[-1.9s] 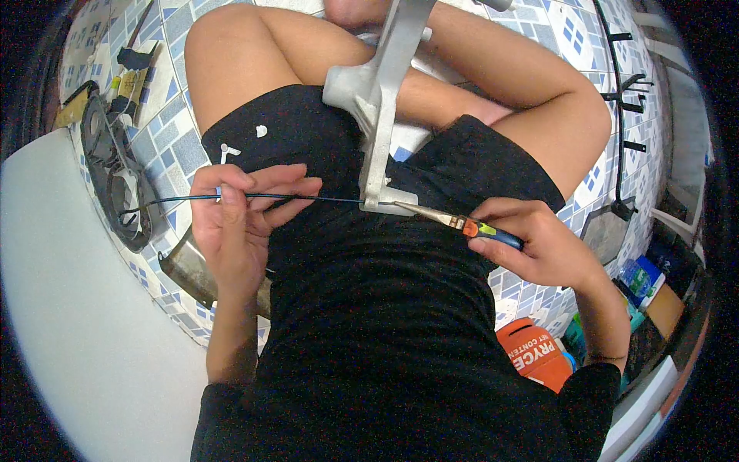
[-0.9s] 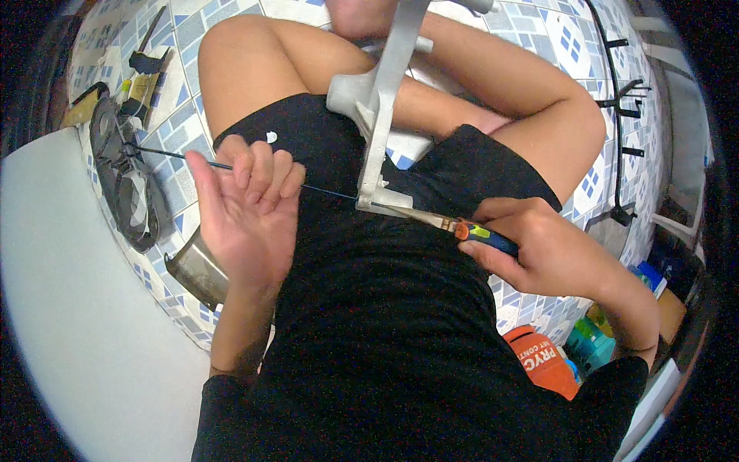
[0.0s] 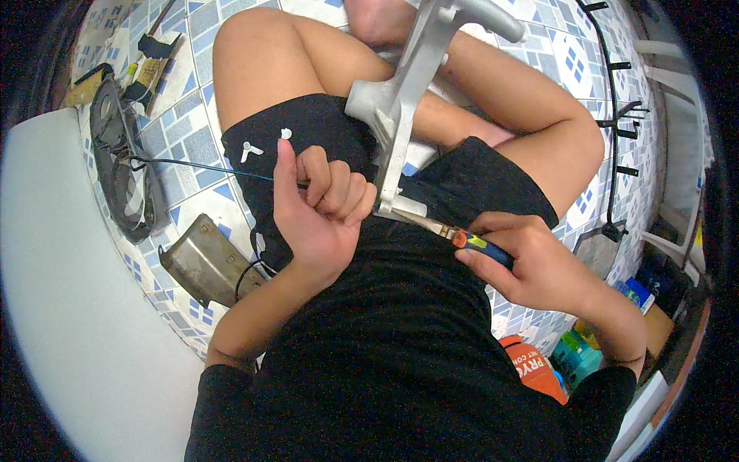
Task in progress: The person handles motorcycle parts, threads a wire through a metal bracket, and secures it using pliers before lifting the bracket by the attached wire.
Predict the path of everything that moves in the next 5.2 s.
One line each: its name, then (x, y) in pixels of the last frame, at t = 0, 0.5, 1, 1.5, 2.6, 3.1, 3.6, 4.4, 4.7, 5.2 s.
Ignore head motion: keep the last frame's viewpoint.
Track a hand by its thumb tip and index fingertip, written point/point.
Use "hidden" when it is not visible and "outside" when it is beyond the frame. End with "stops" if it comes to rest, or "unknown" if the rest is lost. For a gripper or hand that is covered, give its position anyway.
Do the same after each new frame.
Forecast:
silver cast metal bracket: (404, 90) (407, 92) (420, 85) (448, 70) (459, 46) (464, 46) (468, 53) (497, 44) (660, 82) hidden
dark hooked wire: (248, 174) (251, 172) (246, 171) (315, 193) (471, 247) (487, 255) (461, 206) (320, 227) (372, 379) (492, 372)
needle-nose pliers with orange and blue handles: (456, 236) (458, 236) (464, 238) (467, 240) (476, 240) (479, 243) (480, 235) (607, 99) (558, 37) (523, 34)
left hand: (285, 140)/(307, 200) (291, 134)/(314, 198) (314, 129)/(331, 204) (362, 138)/(362, 214) (466, 193)/(439, 218) (479, 204)/(452, 221) (458, 199)/(439, 217) (381, 182)/(377, 216) (413, 413)/(389, 310) unknown
right hand: (464, 261)/(477, 257) (468, 260)/(487, 259) (476, 264)/(499, 262) (480, 265)/(509, 263) (497, 271)/(509, 268) (494, 273)/(505, 266) (497, 264)/(521, 261) (620, 123)/(626, 167) (551, 34)/(552, 62) (515, 38)/(517, 50)

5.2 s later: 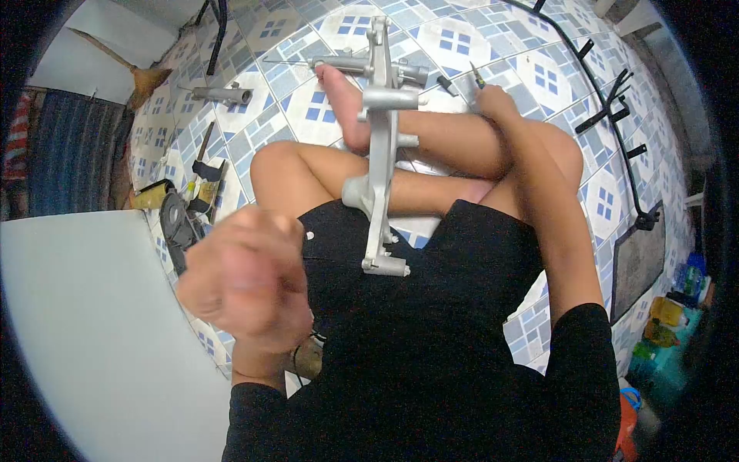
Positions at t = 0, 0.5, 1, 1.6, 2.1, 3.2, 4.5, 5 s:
silver cast metal bracket: (382, 150) (378, 140) (392, 149) (384, 150) (385, 158) (388, 158) (379, 163) (378, 165)
dark hooked wire: (303, 301) (300, 244) (355, 301) (386, 247) (367, 192) (344, 260) (314, 211) (314, 210)
needle-nose pliers with orange and blue handles: (480, 82) (491, 77) (497, 127) (454, 270) (462, 238) (421, 234) (406, 233) (403, 234)
left hand: (220, 251)/(266, 274) (196, 198)/(238, 173) (368, 333)/(351, 293) (353, 250)/(372, 255) (398, 265)/(368, 228) (353, 254)/(366, 242) (347, 247)/(358, 246) (346, 245)/(356, 248)
right hand: (474, 91)/(484, 99) (483, 80)/(490, 93) (506, 139)/(504, 164) (470, 272)/(483, 299) (473, 261)/(470, 257) (443, 241)/(431, 223) (411, 228)/(401, 214) (414, 229)/(403, 217)

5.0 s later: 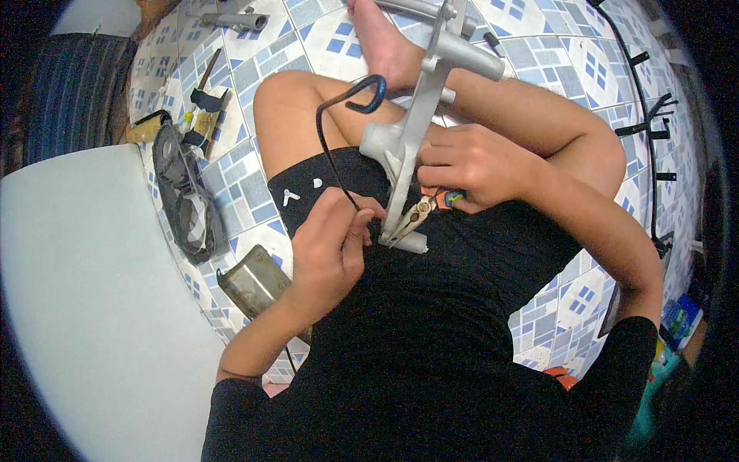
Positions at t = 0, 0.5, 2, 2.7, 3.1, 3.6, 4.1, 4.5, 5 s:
silver cast metal bracket: (420, 111) (419, 114) (381, 82) (409, 9) (463, 22) hidden hidden hidden hidden
dark hooked wire: (328, 156) (330, 159) (185, 154) (115, 131) (227, 166) (60, 92) hidden hidden hidden
needle-nose pliers with orange and blue handles: (432, 201) (432, 200) (533, 44) (496, 43) (496, 44) (503, 44) (505, 40) (501, 39) (497, 39)
left hand: (364, 207)/(375, 212) (367, 212)/(369, 216) (200, 151)/(235, 142) (132, 116)/(197, 86) (73, 204)/(127, 148) unknown
right hand: (445, 197)/(437, 181) (445, 200)/(434, 185) (529, 59)/(529, 59) (499, 58)/(510, 55) (499, 54)/(509, 54) (499, 60)/(512, 53) (502, 56)/(505, 57) (506, 53)/(505, 52) (502, 52)/(499, 52)

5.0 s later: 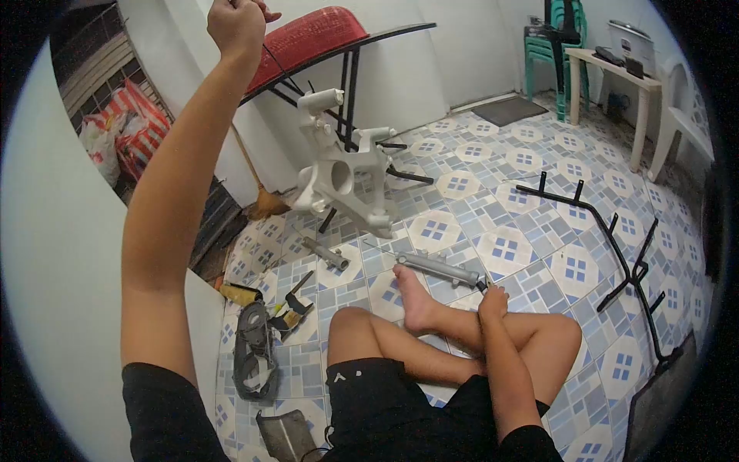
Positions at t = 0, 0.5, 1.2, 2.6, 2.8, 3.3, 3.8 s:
silver cast metal bracket: (343, 173) (234, 265) (177, 315) (217, 287) (218, 286) (230, 278) (210, 288)
dark hooked wire: (277, 64) (159, 145) (100, 215) (130, 175) (133, 176) (145, 198) (130, 193)
left hand: outside (124, 67)/(137, 75) (60, 144)/(68, 143) (100, 128)/(112, 124) (106, 127)/(118, 125) (115, 138)/(123, 147) (99, 127)/(108, 138)

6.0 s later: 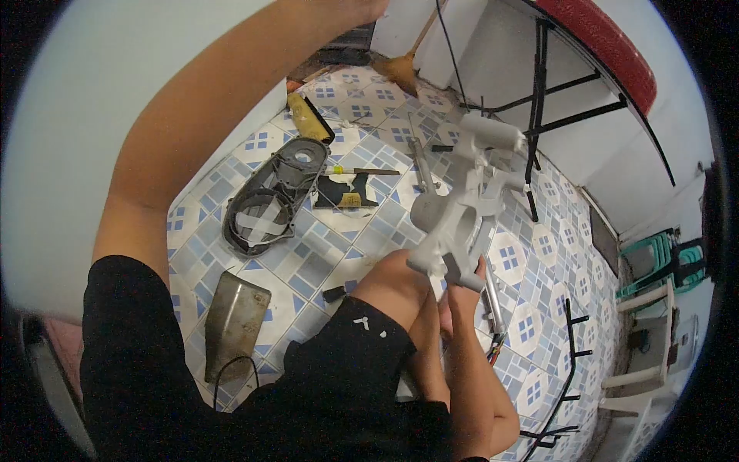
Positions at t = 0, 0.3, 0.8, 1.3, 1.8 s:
silver cast metal bracket: hidden (440, 192) (426, 197) (422, 204) (423, 203)
dark hooked wire: hidden (410, 71) (396, 98) (362, 116) (378, 126)

